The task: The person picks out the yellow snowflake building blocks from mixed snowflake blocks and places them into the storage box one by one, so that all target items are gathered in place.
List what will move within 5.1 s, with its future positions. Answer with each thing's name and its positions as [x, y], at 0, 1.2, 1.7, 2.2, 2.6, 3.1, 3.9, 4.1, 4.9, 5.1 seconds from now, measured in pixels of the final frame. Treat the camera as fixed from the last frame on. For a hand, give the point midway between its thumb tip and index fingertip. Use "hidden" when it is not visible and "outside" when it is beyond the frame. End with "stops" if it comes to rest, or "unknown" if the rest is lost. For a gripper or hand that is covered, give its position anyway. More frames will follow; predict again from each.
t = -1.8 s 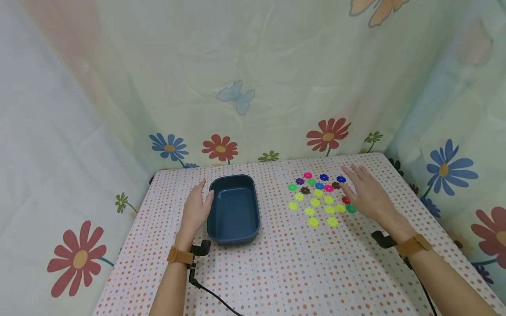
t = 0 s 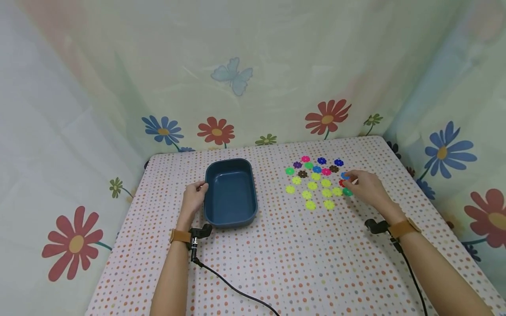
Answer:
yellow snowflake block: [337, 191] [336, 191] [337, 191] [337, 191] [336, 184] [315, 173] [251, 173] [237, 177] [215, 196] [216, 202]
right hand: [354, 179] [350, 191] [350, 190] [351, 186] [351, 181] [331, 168] [266, 168] [251, 172] [226, 190] [227, 195]

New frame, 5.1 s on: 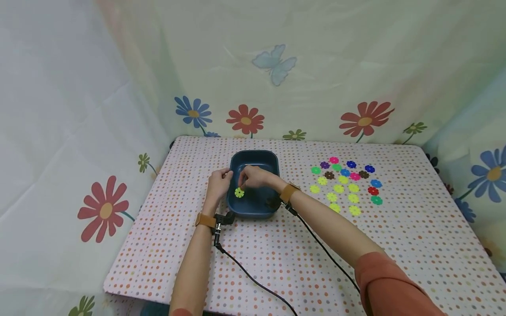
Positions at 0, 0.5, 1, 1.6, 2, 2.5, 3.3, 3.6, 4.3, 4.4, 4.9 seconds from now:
yellow snowflake block: [240, 192] [239, 201] [241, 203] stops
right hand: [251, 187] [251, 195] [253, 197] [253, 197] [251, 187] [258, 170] [324, 155] [352, 158] [370, 180] [370, 183] [367, 189]

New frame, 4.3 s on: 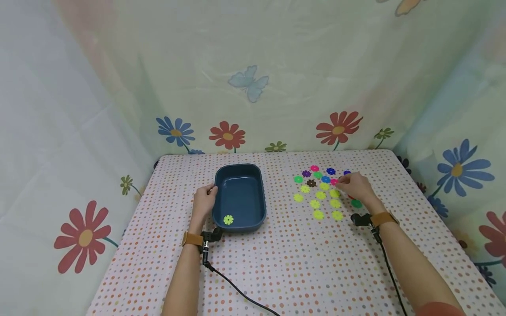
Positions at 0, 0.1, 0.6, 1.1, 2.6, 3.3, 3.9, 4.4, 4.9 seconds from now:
yellow snowflake block: [335, 193] [335, 193] [335, 193] [334, 193] [295, 176] [247, 180] [227, 194] [228, 204] [228, 208]
right hand: [349, 184] [348, 186] [347, 193] [346, 193] [309, 173] [260, 177] [241, 190] [241, 198] [241, 202]

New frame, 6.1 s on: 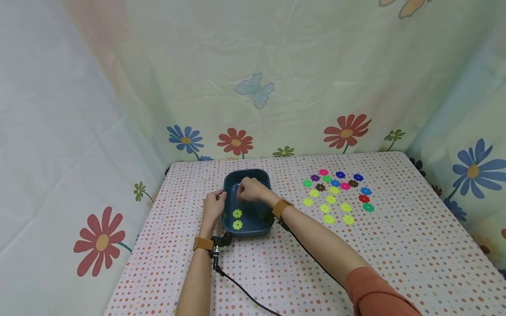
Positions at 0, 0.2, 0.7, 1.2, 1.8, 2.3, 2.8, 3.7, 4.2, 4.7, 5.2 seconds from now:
yellow snowflake block: [334, 190] [334, 190] [334, 190] [334, 190] [334, 190] [334, 190] [333, 189] [311, 179] [287, 175] [263, 178] [244, 186]
right hand: [250, 197] [253, 191] [283, 178] [327, 177] [352, 190] [348, 192] [349, 189] [326, 177] [301, 174] [278, 176] [259, 184]

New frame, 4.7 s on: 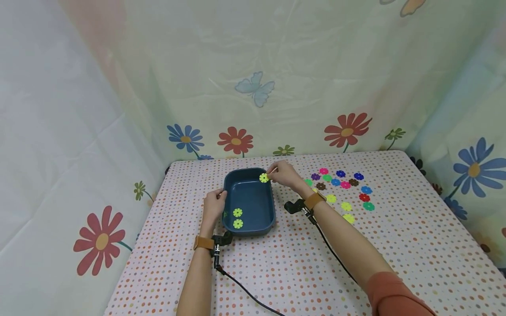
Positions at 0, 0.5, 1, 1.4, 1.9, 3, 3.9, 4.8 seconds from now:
yellow snowflake block: [264, 177] [245, 185] [237, 196] [237, 201] stops
right hand: [279, 175] [260, 183] [251, 192] [251, 197] [254, 199] [251, 196] [273, 177] [323, 179]

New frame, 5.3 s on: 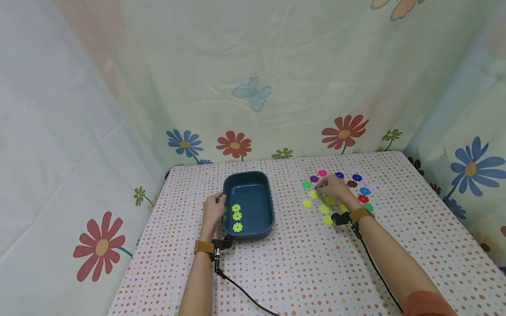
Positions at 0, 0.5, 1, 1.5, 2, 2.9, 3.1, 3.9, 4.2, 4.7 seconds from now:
yellow snowflake block: [313, 194] [312, 194] [313, 193] [312, 193] [312, 191] [276, 179] [266, 180] [242, 188] [238, 192] [237, 199]
right hand: [328, 190] [325, 194] [325, 194] [325, 193] [326, 187] [290, 176] [280, 176] [256, 185] [252, 189] [254, 194]

